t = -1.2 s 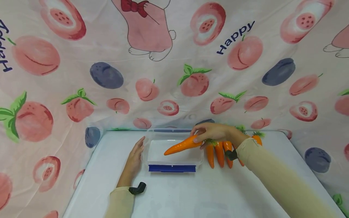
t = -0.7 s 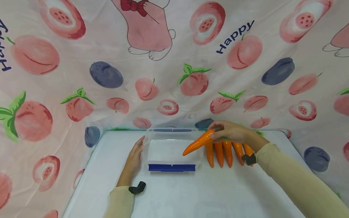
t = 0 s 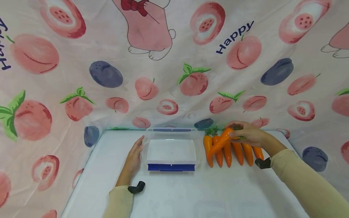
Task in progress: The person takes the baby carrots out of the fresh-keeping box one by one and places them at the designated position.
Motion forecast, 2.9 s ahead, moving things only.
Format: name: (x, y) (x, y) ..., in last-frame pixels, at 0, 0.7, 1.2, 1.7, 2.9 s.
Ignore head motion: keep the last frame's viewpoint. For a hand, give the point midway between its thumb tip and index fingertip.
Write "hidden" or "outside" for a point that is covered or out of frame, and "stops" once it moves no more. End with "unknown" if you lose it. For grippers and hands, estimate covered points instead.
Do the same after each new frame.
orange toy carrot with green top: (220, 143) (237, 155) (242, 166) (240, 170) (238, 170)
right hand: (226, 132) (241, 143) (241, 149) (237, 152) (235, 147)

